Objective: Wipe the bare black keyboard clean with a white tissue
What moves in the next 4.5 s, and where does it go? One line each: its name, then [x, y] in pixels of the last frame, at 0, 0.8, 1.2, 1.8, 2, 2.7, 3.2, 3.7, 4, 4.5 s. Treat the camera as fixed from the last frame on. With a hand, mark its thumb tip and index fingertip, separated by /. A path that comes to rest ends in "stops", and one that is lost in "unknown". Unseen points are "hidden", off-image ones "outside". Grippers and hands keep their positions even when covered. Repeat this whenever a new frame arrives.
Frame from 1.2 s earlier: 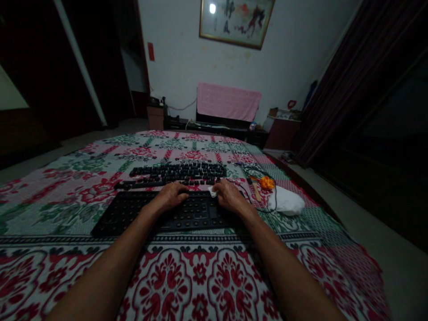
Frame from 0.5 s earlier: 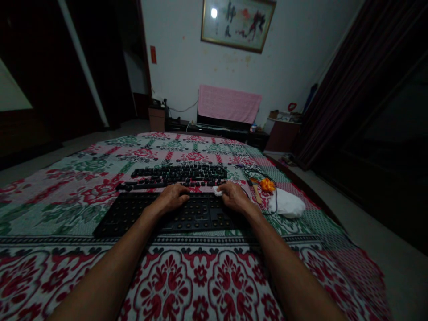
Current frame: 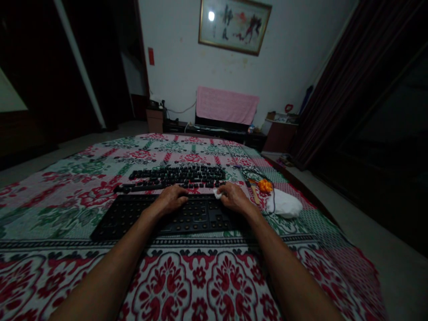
small crumpled white tissue: [218, 193] [214, 192] [205, 190] [204, 196] [204, 194] [199, 197] [199, 192] [203, 193] [233, 189] [233, 191]
left hand: [186, 198]/[189, 194] [186, 197]/[189, 191] [197, 194]/[202, 184] [203, 192]/[201, 192] [204, 191]/[204, 185] [203, 192]/[202, 191] [203, 188]/[194, 189] [200, 193]/[200, 194] [188, 196]/[190, 193] [185, 198]/[189, 195]
right hand: [225, 196]/[218, 193] [221, 194]/[213, 191] [208, 193]/[203, 192] [203, 196]/[204, 195] [203, 193]/[204, 192] [203, 196]/[200, 195] [198, 196]/[197, 188] [208, 192]/[203, 188] [237, 188]/[234, 183] [236, 191]/[234, 186]

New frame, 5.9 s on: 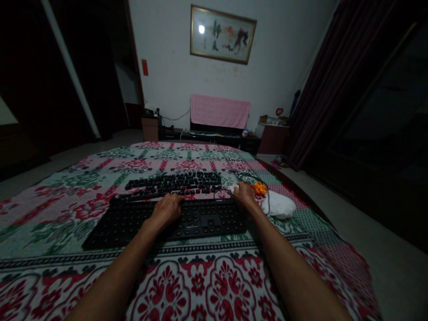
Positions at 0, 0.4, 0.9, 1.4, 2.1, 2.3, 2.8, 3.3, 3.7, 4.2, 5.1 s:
small crumpled white tissue: [233, 189] [229, 188] [233, 189] [214, 201] [228, 194] [222, 205] [221, 206] [226, 215] [229, 225] [221, 208] [222, 215]
left hand: [178, 204]/[185, 200] [178, 204]/[184, 200] [178, 204]/[184, 200] [178, 204]/[184, 198] [205, 215]/[208, 213] [206, 217]/[210, 214] [209, 242]/[212, 213] [209, 241]/[209, 219] [211, 238]/[207, 224] [213, 229]/[209, 226] [213, 236]/[209, 230]
right hand: [236, 186]/[236, 184] [233, 187]/[232, 185] [235, 187]/[232, 189] [217, 200]/[216, 204] [229, 193]/[224, 191] [223, 204]/[219, 199] [220, 206]/[217, 207] [227, 216]/[224, 215] [231, 228]/[226, 227] [221, 209]/[218, 210] [225, 217]/[222, 220]

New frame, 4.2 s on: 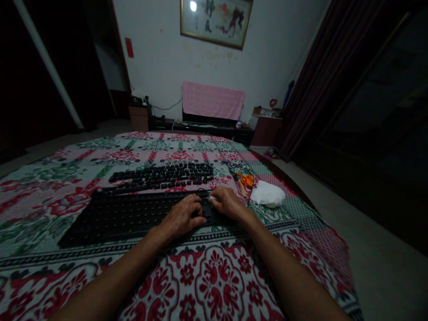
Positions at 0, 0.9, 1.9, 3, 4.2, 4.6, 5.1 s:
small crumpled white tissue: [212, 199] [213, 206] [211, 192] [212, 194] [219, 190] [221, 193] [220, 196]
right hand: [213, 200]/[210, 201] [216, 208]/[213, 211] [212, 194]/[208, 193] [215, 197]/[211, 195] [222, 192]/[217, 189] [222, 195]/[218, 194] [220, 198]/[218, 198]

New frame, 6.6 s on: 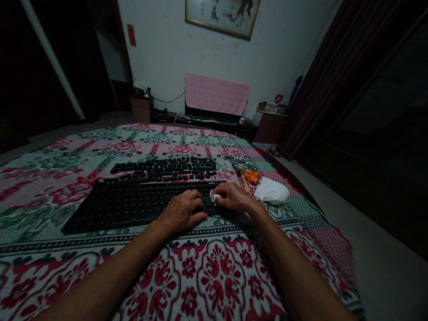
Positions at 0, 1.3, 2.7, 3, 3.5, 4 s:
small crumpled white tissue: [215, 196] [215, 199] [215, 189] [223, 184] [220, 188] [219, 184]
right hand: [218, 198]/[214, 197] [218, 202]/[214, 204] [217, 191]/[215, 190] [224, 185]/[223, 188] [221, 190]/[221, 193] [222, 186]/[220, 186]

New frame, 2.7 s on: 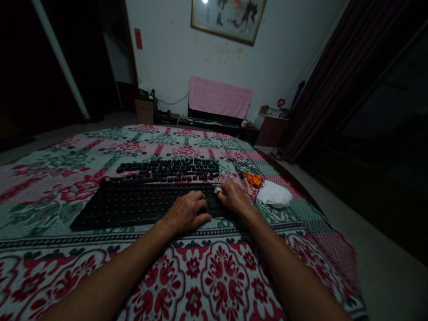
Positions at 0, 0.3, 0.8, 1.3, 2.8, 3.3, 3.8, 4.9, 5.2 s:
small crumpled white tissue: [218, 191] [227, 186] [224, 189] [222, 186] [230, 189] [232, 187] [237, 186] [234, 191] [234, 192]
right hand: [220, 193]/[218, 192] [227, 187]/[227, 190] [224, 192]/[224, 195] [226, 188]/[223, 188] [230, 189]/[230, 194] [233, 187]/[231, 190] [238, 186]/[238, 192] [233, 192]/[233, 197] [232, 193]/[231, 196]

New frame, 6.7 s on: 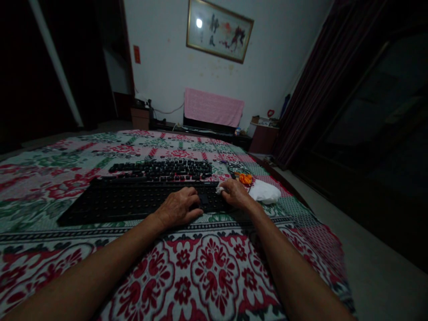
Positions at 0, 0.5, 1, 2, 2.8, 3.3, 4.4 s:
small crumpled white tissue: [219, 188] [222, 186] [221, 191] [226, 194] [225, 194] [226, 194] [221, 194]
right hand: [224, 192]/[219, 191] [224, 189]/[220, 189] [223, 193]/[221, 193] [227, 193]/[228, 197] [224, 195]/[227, 200] [224, 195]/[229, 200] [221, 196]/[224, 199]

